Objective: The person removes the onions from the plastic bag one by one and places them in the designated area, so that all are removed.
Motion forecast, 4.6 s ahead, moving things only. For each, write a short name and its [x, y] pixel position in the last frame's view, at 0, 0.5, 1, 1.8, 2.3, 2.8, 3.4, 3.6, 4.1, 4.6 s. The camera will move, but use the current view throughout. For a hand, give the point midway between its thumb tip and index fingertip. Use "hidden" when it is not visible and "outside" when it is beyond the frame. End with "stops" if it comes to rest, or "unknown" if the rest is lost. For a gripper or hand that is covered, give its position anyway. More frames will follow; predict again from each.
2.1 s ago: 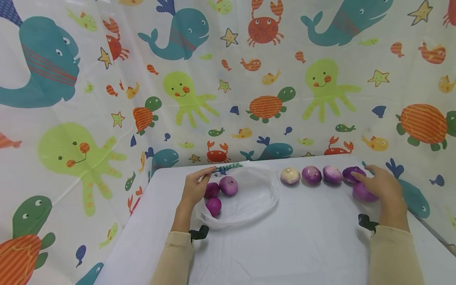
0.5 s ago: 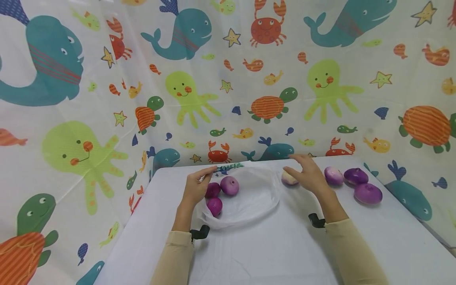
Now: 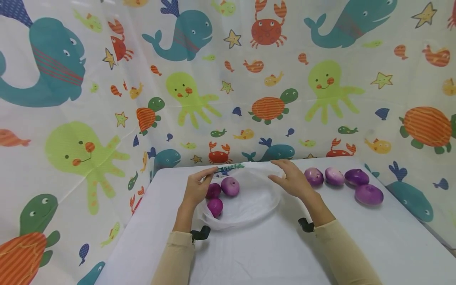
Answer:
right hand: [266, 169] [253, 176] [243, 183] [234, 187] [229, 189] [227, 190] [225, 191] stops

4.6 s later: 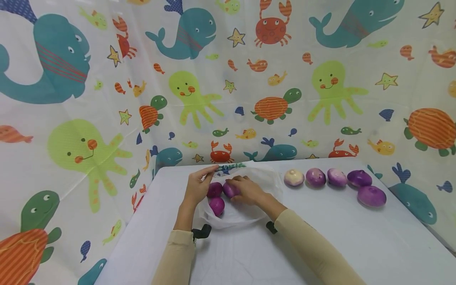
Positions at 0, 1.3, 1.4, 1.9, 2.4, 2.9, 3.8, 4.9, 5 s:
light purple onion: [232, 188] [234, 189] [235, 189] [239, 188] [249, 184] [258, 177] [283, 168] [307, 172] [310, 173]
right hand: [224, 191] [226, 192] [227, 191] [233, 189] [241, 186] [251, 178] [275, 168] [300, 173] [301, 173]

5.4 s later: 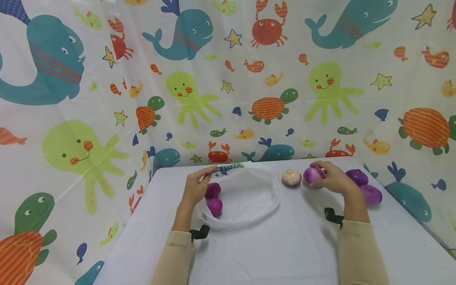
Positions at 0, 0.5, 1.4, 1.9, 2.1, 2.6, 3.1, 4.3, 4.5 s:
light purple onion: [314, 176] [325, 179] [336, 186] [338, 189] [340, 189] [341, 190] stops
right hand: [306, 175] [317, 178] [329, 185] [332, 187] [332, 187] [334, 188] stops

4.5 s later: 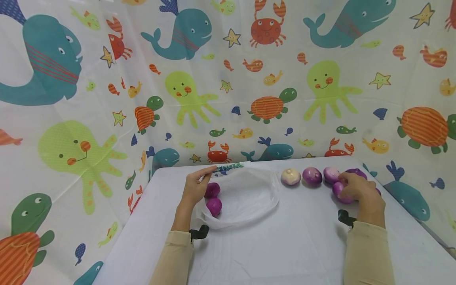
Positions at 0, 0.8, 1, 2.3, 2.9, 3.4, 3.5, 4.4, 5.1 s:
right hand: [336, 188] [317, 177] [305, 173] [252, 178] [237, 185] [226, 190] [224, 190] [215, 199] [210, 203]

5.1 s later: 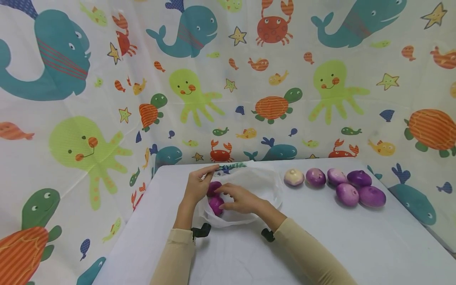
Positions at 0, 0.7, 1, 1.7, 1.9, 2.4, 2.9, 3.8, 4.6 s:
small magenta onion: [217, 205] [216, 205] [217, 205] [220, 206] [221, 206] [225, 203] [235, 194] [252, 179] [265, 172]
right hand: [213, 201] [209, 206] [210, 208] [213, 208] [214, 208] [219, 205] [229, 196] [246, 182] [260, 172]

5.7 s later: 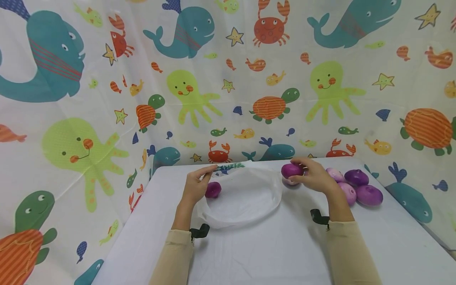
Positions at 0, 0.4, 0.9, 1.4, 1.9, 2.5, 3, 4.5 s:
small magenta onion: [292, 172] [298, 174] [304, 177] [310, 180] [313, 183] [316, 186] [317, 189] [322, 191]
right hand: [286, 170] [292, 173] [299, 176] [304, 178] [307, 181] [309, 184] [312, 187] [315, 190]

